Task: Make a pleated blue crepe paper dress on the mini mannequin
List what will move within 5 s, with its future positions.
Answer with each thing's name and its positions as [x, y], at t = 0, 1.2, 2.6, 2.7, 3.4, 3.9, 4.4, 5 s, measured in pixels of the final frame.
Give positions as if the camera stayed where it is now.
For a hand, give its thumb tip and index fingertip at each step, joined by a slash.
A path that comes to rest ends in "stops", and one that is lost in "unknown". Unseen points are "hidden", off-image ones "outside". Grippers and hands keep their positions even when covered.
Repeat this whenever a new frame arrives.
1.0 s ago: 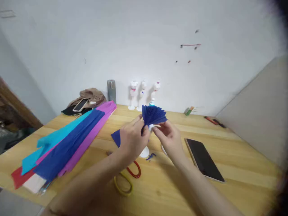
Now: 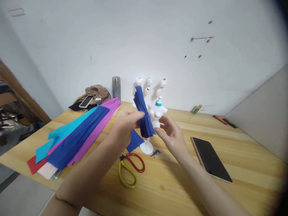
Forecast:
pleated blue crepe paper: [144, 113] [174, 147] [184, 138] [183, 137] [170, 124] [164, 125] stops
left hand: [145, 113]/[147, 118] [176, 144]/[179, 152] [173, 149]/[169, 152] [169, 146]/[166, 152] [154, 129]/[158, 133] [160, 132]/[161, 140] [165, 132]/[165, 131] [165, 133]/[165, 132]
right hand: [154, 126]/[155, 116] [178, 148]/[170, 146] [181, 147]/[173, 137] [180, 146]/[171, 135] [160, 132]/[160, 131] [163, 128]/[168, 132] [166, 127]/[165, 131] [164, 127]/[165, 131]

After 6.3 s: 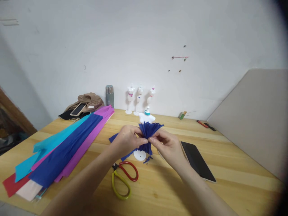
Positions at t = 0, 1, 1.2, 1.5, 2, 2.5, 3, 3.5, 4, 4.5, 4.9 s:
pleated blue crepe paper: [148, 135] [147, 134] [147, 133] [147, 132] [147, 131] stops
left hand: [146, 141]/[148, 141] [145, 138]/[145, 137] [143, 135]/[143, 135] [142, 133]/[141, 133] [140, 131]/[139, 130] [141, 131]/[139, 129] [142, 131]/[141, 127] [142, 133]/[142, 130] [144, 133]/[142, 131] [141, 132]/[141, 130] [141, 131]/[142, 129]
right hand: [148, 138]/[151, 142] [151, 135]/[152, 141] [152, 134]/[154, 140] [154, 133]/[157, 139] [155, 131]/[157, 137] [154, 131]/[155, 135] [152, 131]/[154, 134] [151, 132]/[153, 137] [151, 132]/[153, 134] [151, 131]/[154, 133] [151, 133]/[152, 131]

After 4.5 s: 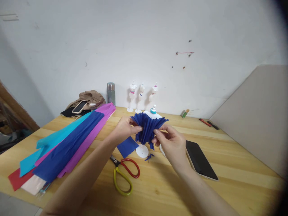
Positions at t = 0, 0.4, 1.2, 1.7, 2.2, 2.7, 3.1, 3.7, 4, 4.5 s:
pleated blue crepe paper: [148, 127] [147, 127] [149, 127] [151, 127] [151, 127] [151, 127] [152, 127] [151, 130] [149, 132] [146, 136]
white mini mannequin with teal collar: [153, 115] [153, 115] [154, 114] [154, 113] [154, 113] [155, 114] [154, 114] [153, 115] [145, 124] [145, 124]
left hand: [143, 129]/[143, 128] [143, 129]/[143, 127] [145, 130]/[145, 127] [148, 131]/[147, 130] [146, 130]/[145, 130] [146, 130]/[145, 128] [145, 130]/[145, 129] [145, 132]/[146, 130] [144, 133]/[146, 130] [146, 139]/[145, 139]
right hand: [153, 129]/[156, 131] [153, 130]/[154, 128] [151, 130]/[156, 128] [151, 129]/[156, 128] [154, 129]/[156, 128] [156, 130]/[159, 132] [158, 129]/[161, 132] [157, 133]/[158, 132] [155, 135]/[155, 135] [151, 139]/[152, 138]

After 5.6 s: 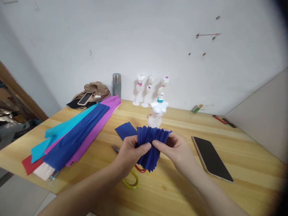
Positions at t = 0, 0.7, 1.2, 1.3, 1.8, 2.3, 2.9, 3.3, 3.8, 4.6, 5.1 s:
pleated blue crepe paper: [151, 146] [150, 145] [151, 143] [151, 147] [149, 144] [148, 144] [148, 145] [146, 143] [149, 146] [162, 124] [160, 121]
white mini mannequin with teal collar: [156, 118] [156, 118] [156, 118] [156, 118] [156, 118] [156, 118] [156, 118] [156, 118] [156, 118] [156, 104] [160, 103]
left hand: [155, 143]/[154, 147] [154, 143]/[152, 145] [149, 138]/[149, 140] [153, 142]/[151, 145] [146, 135]/[147, 137] [145, 134]/[145, 137] [157, 149]/[153, 144] [156, 145]/[151, 140] [150, 139]/[152, 141] [155, 122]/[156, 123] [152, 120]/[153, 117]
right hand: [151, 140]/[152, 138] [151, 138]/[153, 137] [154, 136]/[157, 137] [152, 138]/[153, 136] [152, 137]/[154, 139] [152, 136]/[156, 139] [149, 140]/[150, 137] [149, 140]/[152, 139] [149, 141]/[149, 139] [166, 124]/[166, 124] [166, 120]/[165, 120]

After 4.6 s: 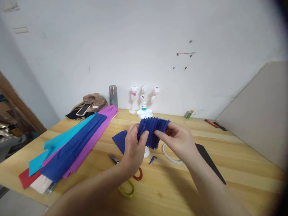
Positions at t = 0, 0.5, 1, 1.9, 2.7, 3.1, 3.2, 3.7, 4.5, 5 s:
pleated blue crepe paper: [152, 131] [150, 128] [147, 127] [148, 132] [145, 133] [146, 131] [146, 130] [148, 128] [151, 127] [150, 127]
white mini mannequin with teal collar: [144, 114] [148, 113] [148, 112] [147, 116] [145, 115] [147, 114] [147, 113] [153, 113] stops
left hand: [145, 130]/[147, 130] [143, 128]/[144, 125] [139, 124]/[141, 122] [141, 126]/[143, 125] [141, 129]/[143, 130] [140, 126]/[143, 129] [140, 126]/[143, 128] [141, 124]/[143, 129] [144, 124]/[146, 129] [144, 124]/[146, 122]
right hand: [155, 131]/[155, 131] [154, 127]/[154, 128] [152, 126]/[154, 128] [151, 129]/[150, 131] [150, 133]/[154, 139] [152, 130]/[151, 131] [152, 130]/[151, 130] [154, 128]/[155, 132] [158, 126]/[156, 122] [155, 126]/[154, 126]

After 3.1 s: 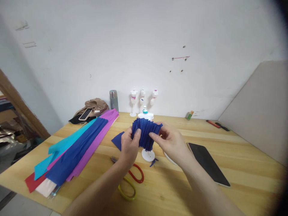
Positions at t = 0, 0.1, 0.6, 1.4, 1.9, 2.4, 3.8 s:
pleated blue crepe paper: [145, 133] [145, 132] [147, 130] [150, 129] [149, 129] [149, 129] [152, 127]
white mini mannequin with teal collar: [145, 116] [145, 116] [151, 115] [150, 113] [149, 114] [148, 114] [151, 114]
left hand: [139, 129]/[142, 131] [139, 128]/[142, 130] [140, 127]/[142, 131] [142, 127]/[145, 131] [143, 126]/[145, 124] [143, 125]/[146, 127] [147, 125]/[149, 126]
right hand: [150, 132]/[150, 133] [150, 132]/[149, 132] [152, 130]/[154, 133] [156, 127]/[155, 124] [153, 128]/[152, 128] [153, 127]/[153, 125] [154, 125]/[155, 125]

